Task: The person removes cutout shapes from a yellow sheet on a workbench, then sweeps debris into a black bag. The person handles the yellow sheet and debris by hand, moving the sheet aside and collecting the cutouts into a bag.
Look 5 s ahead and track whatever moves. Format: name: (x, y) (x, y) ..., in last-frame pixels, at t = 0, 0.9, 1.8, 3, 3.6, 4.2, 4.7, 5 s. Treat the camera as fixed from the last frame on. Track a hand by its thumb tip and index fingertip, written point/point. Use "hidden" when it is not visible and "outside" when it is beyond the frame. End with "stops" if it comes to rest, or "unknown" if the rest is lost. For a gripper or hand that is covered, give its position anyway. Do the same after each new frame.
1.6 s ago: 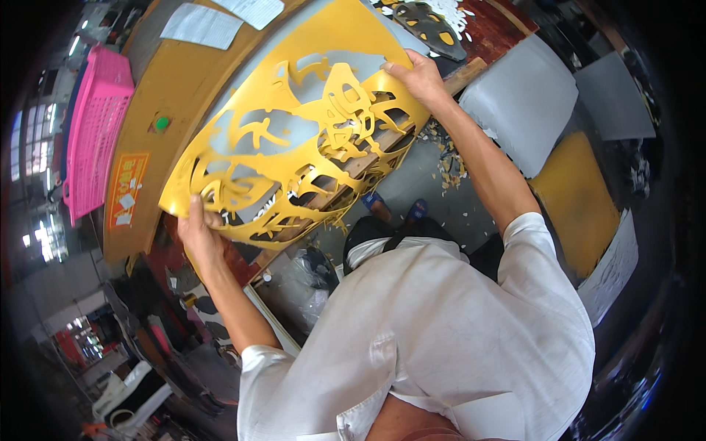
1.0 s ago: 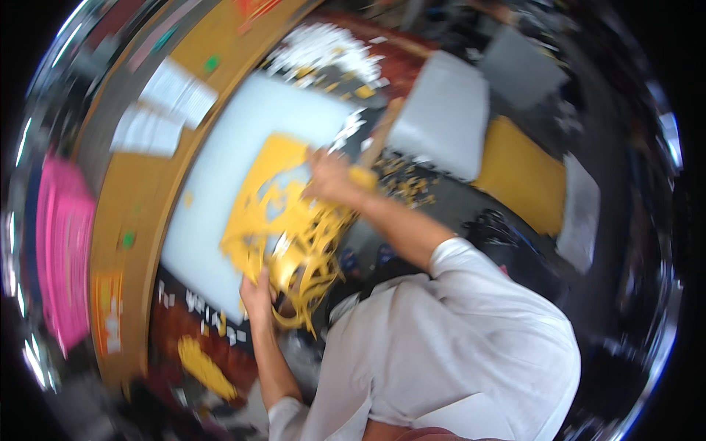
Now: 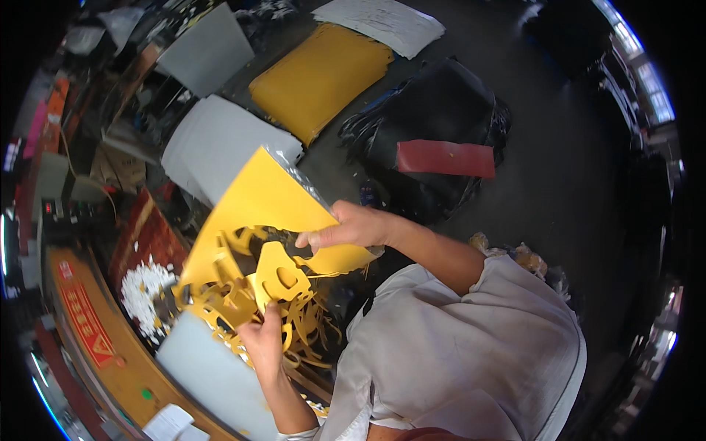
yellow sheet with cutout holes: (265, 256) (291, 135) (311, 212) (281, 187) (299, 196) (306, 195) (289, 196) (272, 190)
solid yellow sheet: (320, 79) (320, 79) (323, 106) (464, 135) (444, 109) stops
yellow sheet with cutout holes: hidden hidden hidden (319, 75) (319, 75) (314, 91) (368, 24) (446, 89)
left hand: (269, 304)/(252, 289) (281, 147)/(276, 157) (304, 232)/(296, 239) (267, 205)/(266, 207) (287, 215)/(285, 218) (301, 217)/(298, 221) (286, 218)/(285, 217) (276, 203)/(274, 200)
right hand: (309, 246)/(302, 246) (282, 172)/(281, 172) (324, 121)/(323, 128) (491, 205)/(494, 208) (337, 123)/(338, 126) (327, 113)/(324, 118) (422, 18)/(419, 19) (511, 132)/(507, 139)

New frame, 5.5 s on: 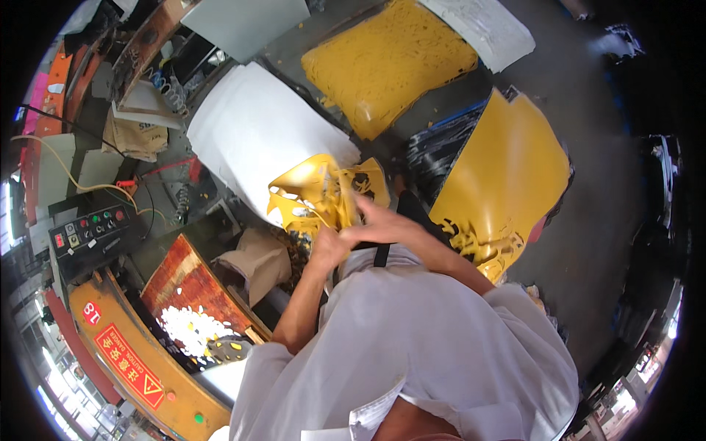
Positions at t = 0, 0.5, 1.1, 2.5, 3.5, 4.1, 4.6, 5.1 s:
yellow sheet with cutout holes: (320, 196) (335, 101) (389, 63) (353, 111) outside (373, 64) stops
left hand: (353, 225)/(347, 215) (275, 83)/(277, 80) (361, 66)/(352, 62) (319, 84)/(315, 84) outside (282, 62)/(278, 58) (330, 245)/(336, 251) (335, 329)/(339, 324)
right hand: (354, 226)/(351, 194) (443, 67)/(416, 69) (464, 125)/(463, 123) (396, 136)/(400, 139) (523, 3)/outside (383, 116)/(384, 118) (395, 145)/(391, 143) (369, 193)/(368, 193)

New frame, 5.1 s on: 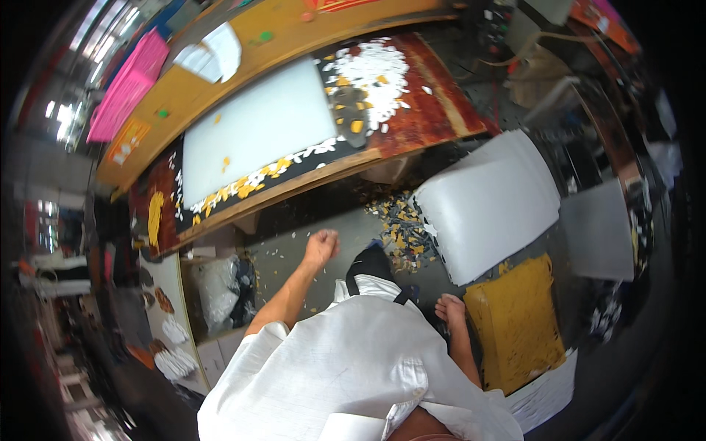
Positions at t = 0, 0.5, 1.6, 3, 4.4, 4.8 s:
dark sole-shaped cutting die: (351, 114) (351, 114) (351, 114) (351, 107) (417, 103) (419, 95)
left hand: (334, 232)/(337, 237) (237, 147)/(229, 141) (254, 166)/(242, 154) (243, 166)/(234, 155) (242, 167)/(236, 154) (248, 166)/(240, 153)
right hand: (443, 296)/(442, 294) (376, 160)/(377, 159) (300, 152)/(298, 144) (346, 132)/(365, 111) (444, 107)/(426, 102) (416, 116)/(423, 102)

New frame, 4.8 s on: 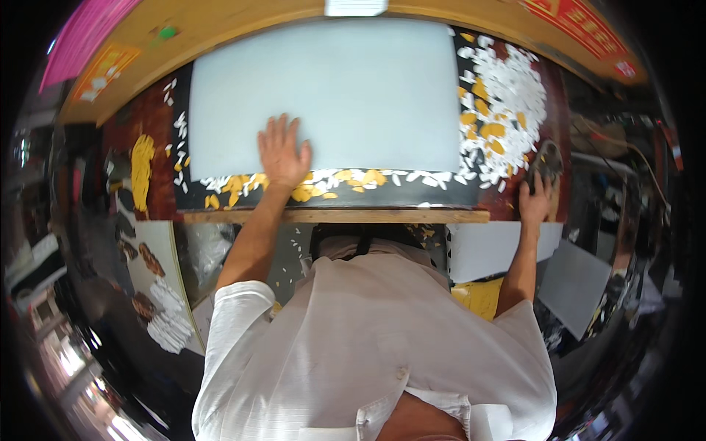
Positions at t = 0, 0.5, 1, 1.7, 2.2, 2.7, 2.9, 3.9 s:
bunch of white and yellow scraps: (320, 183) (320, 183) (320, 183) (326, 169) (365, 164) (374, 173) (397, 168) (426, 171)
left hand: (304, 143)/(295, 120) (242, 170)/(219, 151) (219, 175)/(204, 182) (197, 200)/(199, 194) (202, 195)/(203, 190) (304, 161)/(272, 158) (364, 154)/(325, 151) (359, 168)/(343, 160)
right hand: (526, 180)/(539, 169) (456, 170)/(475, 156) (462, 167)/(479, 171) (228, 202)/(215, 196) (293, 193)/(287, 188) (396, 200)/(395, 193) (460, 205)/(460, 199) (455, 204)/(457, 202)

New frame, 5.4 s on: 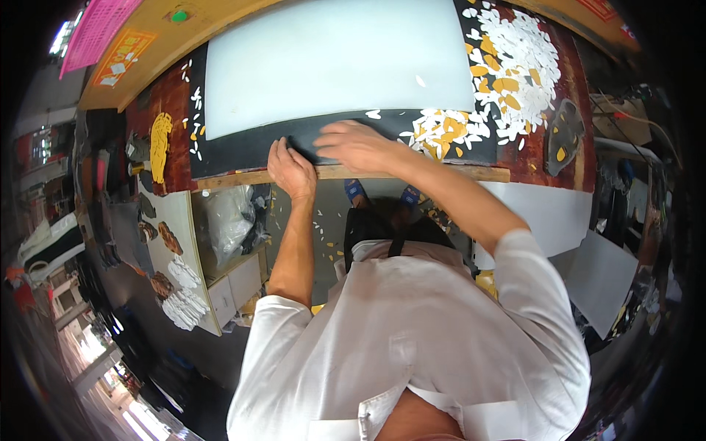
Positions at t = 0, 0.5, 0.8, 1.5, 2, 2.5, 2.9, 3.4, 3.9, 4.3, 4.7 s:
bunch of white and yellow scraps: (443, 132) (458, 124) (472, 126) (505, 153) (492, 182) (443, 203) stops
left hand: (291, 150)/(283, 140) (297, 148)/(290, 137) (295, 149)/(289, 137) (294, 142)/(290, 132) (293, 142)/(290, 133) (294, 142)/(289, 133) (294, 144)/(289, 136) (295, 150)/(294, 152) stops
right hand: (348, 160)/(330, 155) (406, 148)/(391, 138) (420, 154)/(406, 143) (516, 160)/(518, 147) (507, 193)/(510, 182) (508, 164)/(509, 163) (507, 141)/(505, 133) (497, 89)/(494, 74) (492, 118)/(485, 106) (482, 93)/(484, 82) (503, 84)/(504, 74)

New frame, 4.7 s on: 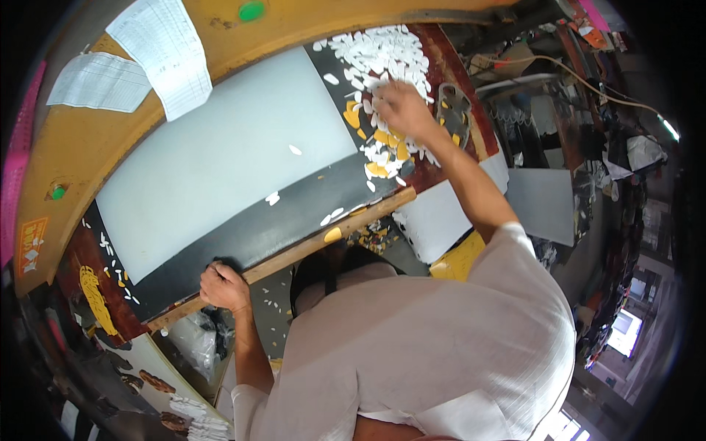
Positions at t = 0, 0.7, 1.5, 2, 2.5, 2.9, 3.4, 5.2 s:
right hand: (375, 105)/(373, 94) (407, 174)/(405, 163) (398, 171)/(395, 164) (450, 178)/(452, 170) (339, 213)/(341, 209) (284, 228)/(271, 207) (382, 168)/(391, 156) (342, 224)/(341, 214)

